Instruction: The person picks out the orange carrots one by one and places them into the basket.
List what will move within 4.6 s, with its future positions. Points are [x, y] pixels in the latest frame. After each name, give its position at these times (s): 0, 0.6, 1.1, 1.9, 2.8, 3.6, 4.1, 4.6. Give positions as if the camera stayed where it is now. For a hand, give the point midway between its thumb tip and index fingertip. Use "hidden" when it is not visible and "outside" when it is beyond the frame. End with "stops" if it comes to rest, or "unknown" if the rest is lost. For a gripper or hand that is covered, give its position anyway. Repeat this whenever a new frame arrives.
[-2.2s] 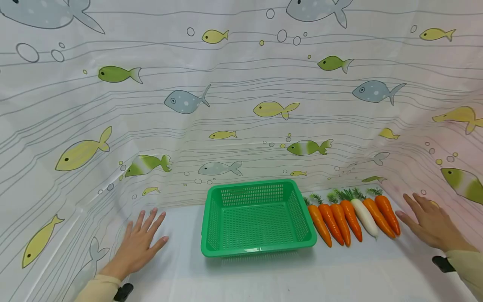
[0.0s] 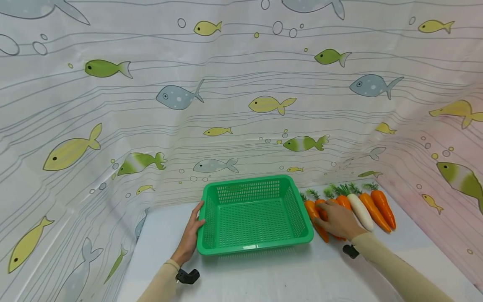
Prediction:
orange carrot with green leaves: [315, 220] [315, 220] [312, 219] [313, 219] [316, 218] [319, 199] [310, 193] [290, 192]
right hand: [312, 214] [308, 213] [301, 211] [302, 205] [309, 203] [317, 185] [307, 179] [287, 178]

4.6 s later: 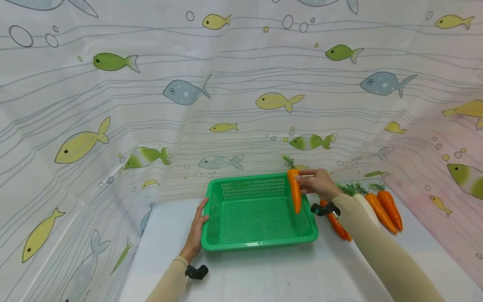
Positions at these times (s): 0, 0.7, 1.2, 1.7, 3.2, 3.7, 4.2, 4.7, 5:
orange carrot with green leaves: [295, 190] [272, 196] [262, 200] [250, 205] [237, 217] [234, 220] [233, 221] stops
right hand: [293, 176] [270, 183] [259, 186] [247, 192] [234, 204] [232, 207] [231, 209] [228, 211] [227, 211]

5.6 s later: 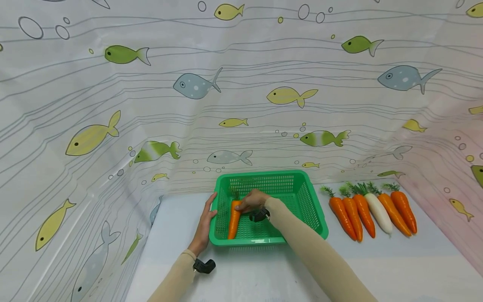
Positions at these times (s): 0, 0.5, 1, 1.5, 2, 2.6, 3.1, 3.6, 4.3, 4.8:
right hand: [232, 209] [232, 209] [231, 208] [231, 208] [232, 207] [250, 200] [267, 189] [293, 179] [326, 185] [337, 197]

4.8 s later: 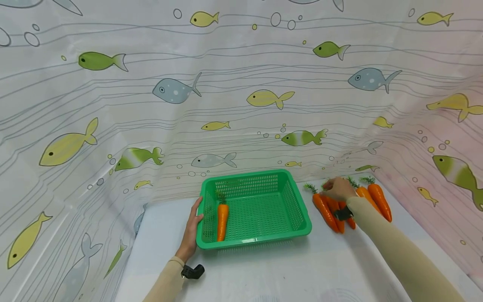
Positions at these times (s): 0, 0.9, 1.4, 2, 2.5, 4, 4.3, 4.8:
orange carrot with green leaves: [325, 212] [325, 212] [325, 212] [323, 212] [322, 212] [314, 196] [308, 192] [294, 188]
right hand: [319, 193] [314, 199] [313, 199] [311, 202] [311, 202] [310, 183] [305, 177] [292, 175]

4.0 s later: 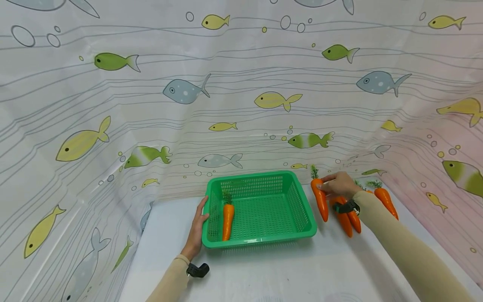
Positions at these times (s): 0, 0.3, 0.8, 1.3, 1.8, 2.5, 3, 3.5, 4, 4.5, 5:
orange carrot with green leaves: [320, 198] [314, 193] [301, 190] [286, 192] [273, 197] [258, 203] [248, 210] [244, 216] [240, 218] stops
right hand: [316, 185] [310, 179] [298, 176] [283, 179] [269, 184] [255, 190] [245, 198] [240, 204] [235, 207] [235, 209] [236, 211]

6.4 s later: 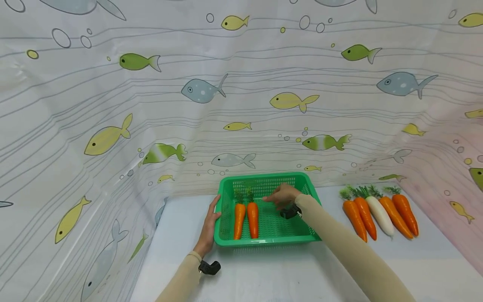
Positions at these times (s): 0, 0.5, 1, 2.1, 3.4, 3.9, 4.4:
right hand: [264, 199] [285, 187] [324, 185] [351, 206] [344, 212] [343, 211] [342, 207]

